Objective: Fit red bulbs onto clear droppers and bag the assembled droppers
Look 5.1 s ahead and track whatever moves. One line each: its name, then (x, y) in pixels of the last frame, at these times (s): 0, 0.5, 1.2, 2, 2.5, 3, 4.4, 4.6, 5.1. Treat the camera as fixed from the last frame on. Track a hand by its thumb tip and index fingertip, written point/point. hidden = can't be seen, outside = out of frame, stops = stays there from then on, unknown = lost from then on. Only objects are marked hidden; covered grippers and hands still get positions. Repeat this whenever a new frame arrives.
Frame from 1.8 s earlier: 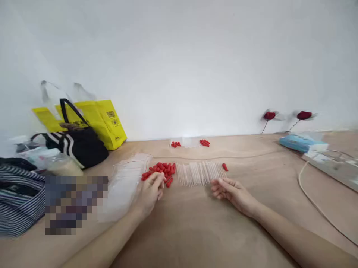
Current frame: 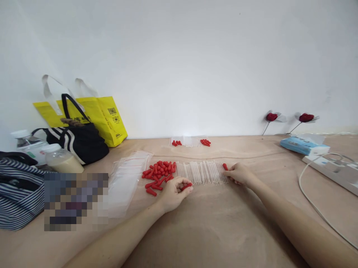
clear dropper tube: hidden hidden (197, 183) (198, 180) (196, 182) (196, 184) (199, 190) stops
left hand: (193, 190)/(192, 187) (191, 189)/(191, 187) (188, 184)/(190, 181) (187, 183)/(189, 181) (187, 183)/(189, 182) (187, 184)/(190, 182) (193, 191)/(194, 193) stops
right hand: (222, 174)/(230, 178) (223, 172)/(231, 176) (213, 185)/(202, 180) (208, 184)/(203, 183) (205, 187)/(198, 184) (205, 188)/(196, 184) (204, 191)/(199, 192) (204, 188)/(200, 187) (206, 191)/(198, 189)

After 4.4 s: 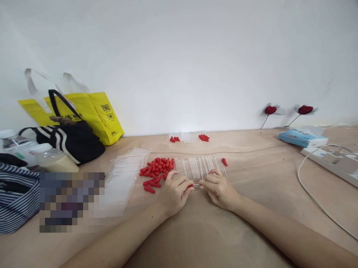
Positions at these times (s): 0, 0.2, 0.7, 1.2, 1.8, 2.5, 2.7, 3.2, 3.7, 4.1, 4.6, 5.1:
red rubber bulb: (190, 185) (189, 183) (190, 185) (190, 186) (190, 182) (223, 156) (224, 157) (225, 156) (227, 155) hidden hidden hidden
clear dropper tube: (199, 185) (199, 182) (199, 184) (199, 186) (200, 181) (228, 166) (228, 167) (228, 167) (231, 168) (224, 169) (212, 172) (191, 177)
left hand: (192, 187)/(194, 189) (193, 186)/(194, 180) (193, 187)/(195, 186) (194, 187)/(194, 189) (193, 185)/(195, 181) (189, 186)/(193, 179) (190, 186)/(193, 181) (190, 187)/(193, 184) (190, 187)/(193, 184) (190, 187)/(193, 185) (191, 183)/(194, 177) (189, 171)/(190, 179)
right hand: (203, 186)/(198, 188) (204, 183)/(199, 183) (205, 186)/(197, 185) (203, 188)/(197, 188) (204, 181)/(199, 181) (232, 165)/(227, 162) (228, 166)/(226, 163) (224, 160)/(221, 159) (231, 155)/(226, 158) (221, 166)/(224, 170) (207, 167)/(216, 175) (196, 177)/(196, 187)

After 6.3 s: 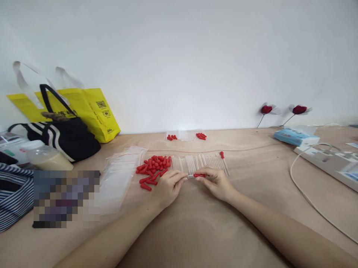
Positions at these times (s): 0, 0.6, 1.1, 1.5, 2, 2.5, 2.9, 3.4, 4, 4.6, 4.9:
red rubber bulb: (199, 176) (200, 176) (201, 179) (199, 182) (198, 185) (200, 180) (198, 180) (198, 183) (200, 177) (200, 178) (201, 173)
clear dropper tube: (189, 176) (189, 177) (190, 179) (190, 181) (190, 185) (191, 180) (189, 181) (189, 183) (189, 179) stops
left hand: (186, 179)/(190, 176) (186, 180)/(191, 177) (186, 181)/(190, 179) (183, 182)/(190, 180) (186, 186)/(191, 184) (188, 180)/(191, 178) (189, 181)/(190, 182) (190, 183)/(191, 185) (188, 180)/(190, 182) stops
right hand: (198, 178)/(195, 176) (197, 179)/(194, 178) (196, 182)/(196, 181) (199, 183)/(196, 182) (198, 188)/(195, 186) (198, 182)/(195, 181) (198, 182)/(194, 180) (198, 185)/(193, 184) (197, 183)/(196, 174) (197, 180)/(197, 179) (193, 181)/(194, 174)

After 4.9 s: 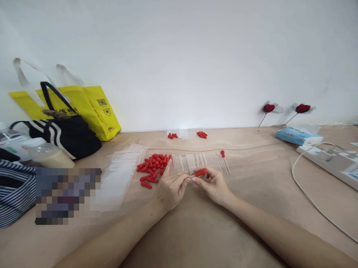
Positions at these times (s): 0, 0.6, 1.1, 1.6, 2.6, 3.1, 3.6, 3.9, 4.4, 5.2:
red rubber bulb: (200, 172) (231, 150) (225, 153) stops
clear dropper tube: (190, 176) (234, 164) (230, 165) hidden hidden (231, 167) stops
clear dropper tube: hidden hidden hidden hidden (205, 164) (199, 169) (195, 176) (194, 178) stops
left hand: (188, 179)/(191, 180) (181, 174)/(182, 171) (163, 168)/(160, 171) (165, 172)/(163, 175) (185, 184)/(184, 186) (185, 181)/(186, 178) (185, 179)/(187, 178) (184, 178)/(188, 179) (186, 182)/(189, 183) (187, 182)/(190, 182)
right hand: (192, 179)/(194, 173) (230, 155)/(229, 158) (228, 156)/(226, 154) (222, 160)/(223, 163) (204, 164)/(208, 171) (205, 172)/(203, 174) (209, 180)/(197, 176) (204, 181)/(195, 178) (201, 184)/(195, 184) (202, 182)/(197, 182)

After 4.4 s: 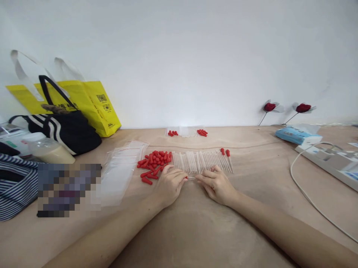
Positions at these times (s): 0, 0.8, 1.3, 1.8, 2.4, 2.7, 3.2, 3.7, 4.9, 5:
red rubber bulb: (185, 178) (185, 176) (186, 175) (185, 176) (187, 179) (187, 178) (188, 180) (188, 181) (226, 152) (227, 152)
clear dropper tube: (194, 178) (195, 176) (195, 176) (195, 178) (195, 179) (195, 179) (197, 180) (197, 181) (230, 163) (231, 164)
left hand: (186, 179)/(188, 180) (186, 179)/(190, 179) (187, 177)/(189, 179) (187, 179)/(188, 180) (188, 180)/(189, 183) (189, 180)/(190, 181) (189, 183)/(192, 179) (190, 183)/(191, 185) (180, 176)/(180, 170) (178, 173)/(177, 168)
right hand: (200, 181)/(195, 180) (202, 179)/(197, 179) (201, 179)/(197, 179) (201, 181)/(195, 181) (202, 181)/(195, 182) (199, 181)/(195, 181) (202, 180)/(200, 183) (201, 181)/(198, 184) (227, 158)/(227, 158) (227, 158)/(227, 157)

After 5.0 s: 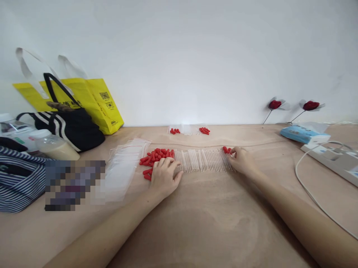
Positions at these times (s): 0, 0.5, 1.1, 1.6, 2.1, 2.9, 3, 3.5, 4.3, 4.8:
red rubber bulb: hidden hidden hidden hidden hidden (185, 170) (185, 170) (186, 172) (188, 182) (190, 182)
clear dropper tube: hidden hidden hidden hidden hidden (195, 170) (194, 170) (195, 172) (197, 182) (197, 183)
left hand: (180, 171)/(179, 166) (169, 170)/(165, 167) (163, 171)/(161, 166) (162, 167)/(161, 164) (166, 163)/(166, 163) (186, 171)/(188, 170) (186, 172)/(188, 170) (189, 174)/(189, 173) (190, 182)/(192, 184) (191, 183)/(194, 185)
right hand: (229, 156)/(230, 155) (230, 155)/(233, 155) (234, 155)/(235, 152) (233, 153)/(231, 153) (224, 157)/(228, 164) (203, 173)/(195, 170) (203, 174)/(195, 170) (202, 176)/(196, 173) (204, 184)/(196, 182) (202, 184)/(195, 183)

